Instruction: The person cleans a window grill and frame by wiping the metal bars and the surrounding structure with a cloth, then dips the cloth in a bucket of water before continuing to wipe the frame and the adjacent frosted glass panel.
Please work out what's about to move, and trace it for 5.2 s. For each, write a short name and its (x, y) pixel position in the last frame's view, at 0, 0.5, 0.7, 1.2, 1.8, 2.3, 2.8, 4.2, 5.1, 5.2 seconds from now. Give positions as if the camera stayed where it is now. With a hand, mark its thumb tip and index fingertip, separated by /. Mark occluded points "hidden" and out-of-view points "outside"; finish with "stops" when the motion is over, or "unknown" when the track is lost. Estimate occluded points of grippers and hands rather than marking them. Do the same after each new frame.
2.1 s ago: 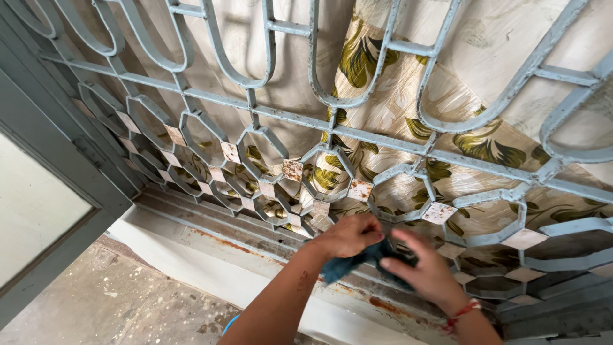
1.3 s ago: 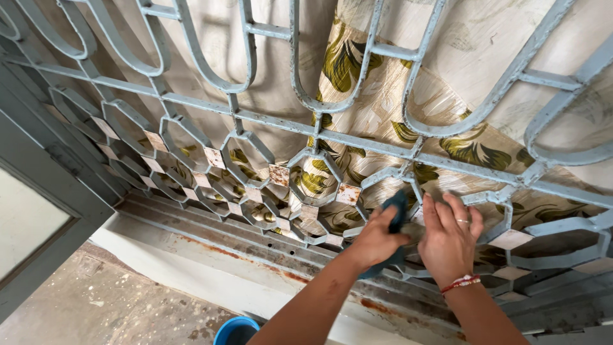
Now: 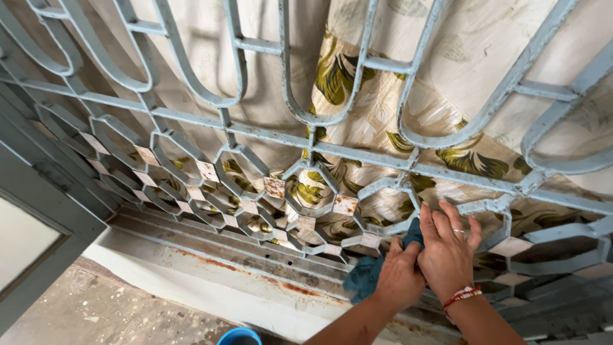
dark teal cleaning cloth: (374, 268) (383, 265) (358, 260) (344, 269) (370, 275) (378, 279) (362, 246) (369, 282) (362, 276) (371, 278)
left hand: (421, 265)/(423, 253) (409, 252)/(405, 231) (399, 259)/(387, 237) (372, 255)/(367, 244) (368, 269)/(378, 246) (343, 241)/(351, 240) (348, 224)/(343, 193) (334, 227)/(346, 188) stops
right hand: (431, 239)/(425, 208) (432, 235)/(425, 208) (433, 233)/(427, 207) (436, 237)/(425, 206) (417, 261)/(413, 229) (420, 245)/(406, 245) (360, 228)/(375, 197) (369, 246)/(374, 224) (378, 260)/(372, 233) (387, 258)/(384, 232)

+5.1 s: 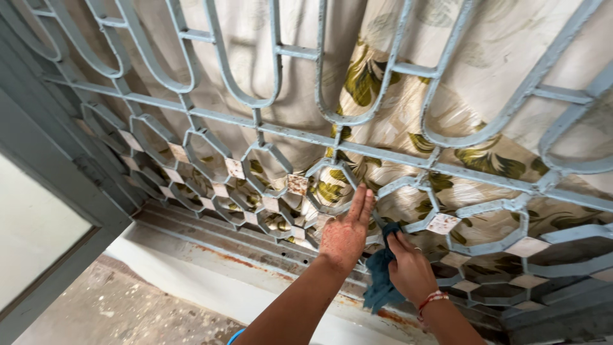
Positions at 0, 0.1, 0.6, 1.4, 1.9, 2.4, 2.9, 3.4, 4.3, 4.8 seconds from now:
dark teal cleaning cloth: (381, 273) (390, 276) (383, 272) (370, 267) (347, 255) (328, 265) (322, 244) (315, 242) (329, 250) (324, 237)
left hand: (352, 228)/(366, 190) (354, 226)/(366, 190) (353, 228)/(368, 190) (371, 277)/(356, 245) (340, 243)/(341, 229) (313, 249)/(313, 240) (304, 236)/(304, 225) (296, 234)/(298, 226) (310, 239)/(313, 237) (310, 241)/(313, 238)
right hand: (397, 259)/(391, 232) (406, 257)/(403, 232) (388, 245)/(394, 216) (390, 250)/(385, 224) (355, 229)/(342, 203) (330, 227)/(327, 203) (321, 209)/(325, 186) (318, 222)/(312, 196) (325, 227)/(331, 216) (327, 233)/(332, 220)

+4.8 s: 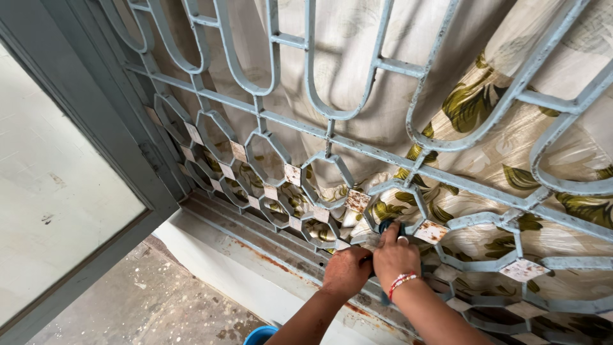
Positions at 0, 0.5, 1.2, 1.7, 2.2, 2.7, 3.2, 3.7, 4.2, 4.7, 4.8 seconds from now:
dark teal cleaning cloth: (381, 259) (364, 271) (379, 279) (373, 276) (359, 300) (372, 283) (359, 282) (369, 304) (357, 295) (347, 272) (348, 270)
left hand: (369, 262)/(371, 259) (350, 261)/(353, 254) (348, 258)/(353, 252) (352, 243)/(355, 239) (378, 222)/(379, 220) (376, 207)/(377, 203) (294, 209)/(292, 208) (382, 284)/(370, 241) (373, 242)/(374, 238) (287, 207)/(285, 208) (290, 221)/(283, 222)
right hand: (386, 256)/(392, 242) (370, 237)/(374, 210) (385, 256)/(374, 239) (401, 264)/(398, 239) (397, 270)/(401, 256) (369, 297)/(384, 281) (401, 278)/(401, 275) (386, 256)/(381, 246) (379, 297)/(373, 278) (401, 268)/(397, 274) (409, 255)/(401, 259)

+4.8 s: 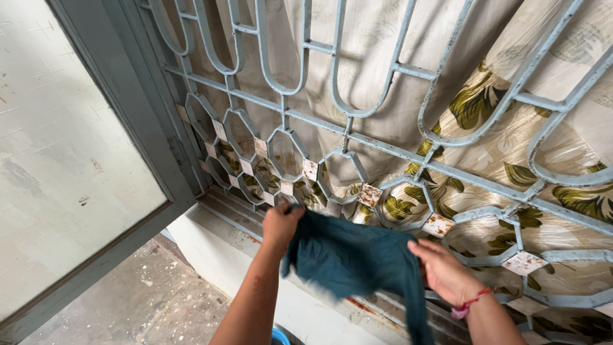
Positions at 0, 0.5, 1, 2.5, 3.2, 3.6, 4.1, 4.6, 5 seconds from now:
dark teal cleaning cloth: (354, 257) (392, 279) (372, 278) (338, 256) (332, 241) (355, 230) (339, 236) stops
left hand: (303, 209)/(296, 210) (383, 255)/(374, 222) (369, 245)/(376, 215) (346, 229)/(346, 201) (351, 214)/(353, 189) (356, 204)/(366, 182) (354, 213)/(356, 186) (349, 216)/(353, 190) (352, 212)/(352, 186)
right hand: (410, 246)/(403, 250) (399, 233)/(389, 232) (424, 225)/(415, 226) (380, 217)/(377, 205) (371, 201)/(365, 174) (369, 197)/(365, 174) stops

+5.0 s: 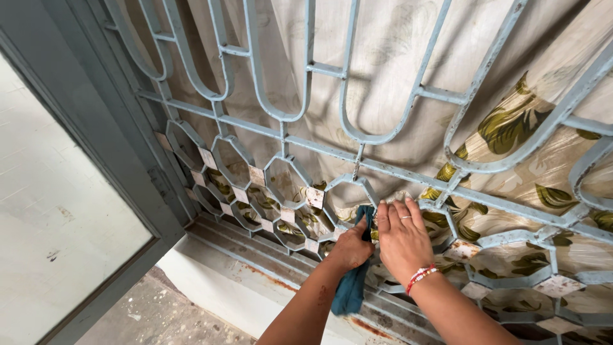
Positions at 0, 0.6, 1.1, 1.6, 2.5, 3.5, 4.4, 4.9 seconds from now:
dark teal cleaning cloth: (352, 273) (313, 266) (309, 263) (297, 257) (359, 274) (346, 284) (327, 231) (356, 242)
left hand: (371, 245)/(365, 212) (344, 257)/(348, 226) (340, 250)/(343, 224) (339, 240)/(341, 213) (363, 256)/(354, 230) (298, 241)/(308, 248) (316, 210)/(331, 182) (308, 215)/(330, 179)
right hand: (387, 229)/(384, 203) (389, 231)/(386, 205) (391, 231)/(386, 204) (391, 231)/(385, 204) (389, 235)/(385, 207) (369, 261)/(364, 256) (333, 224)/(329, 196) (338, 232)/(337, 226)

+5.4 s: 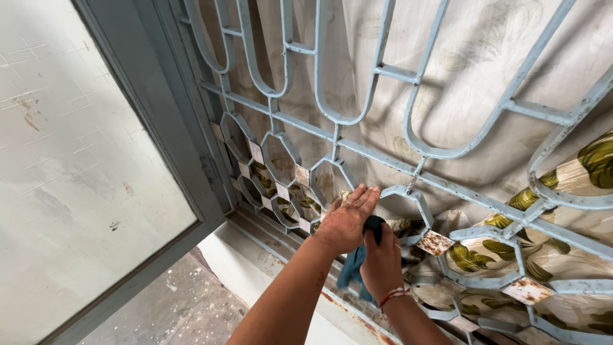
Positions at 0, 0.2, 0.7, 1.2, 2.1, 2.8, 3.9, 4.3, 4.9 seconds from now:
dark teal cleaning cloth: (359, 259) (353, 261) (370, 264) (389, 260) (383, 319) (388, 312) (351, 292) (349, 274) outside
left hand: (356, 227)/(376, 189) (356, 226)/(374, 188) (352, 229)/(377, 190) (353, 230)/(376, 190) (350, 232)/(376, 188) (359, 235)/(372, 188) (357, 284)/(338, 265) (336, 242)/(342, 240) (407, 338)/(403, 328)
right hand: (373, 250)/(369, 225) (363, 235)/(371, 213) (379, 249)/(379, 238) (382, 250)/(382, 243) (404, 301)/(392, 283) (437, 294)/(431, 267) (376, 256)/(374, 246) (361, 238)/(363, 224) (434, 343)/(431, 334)

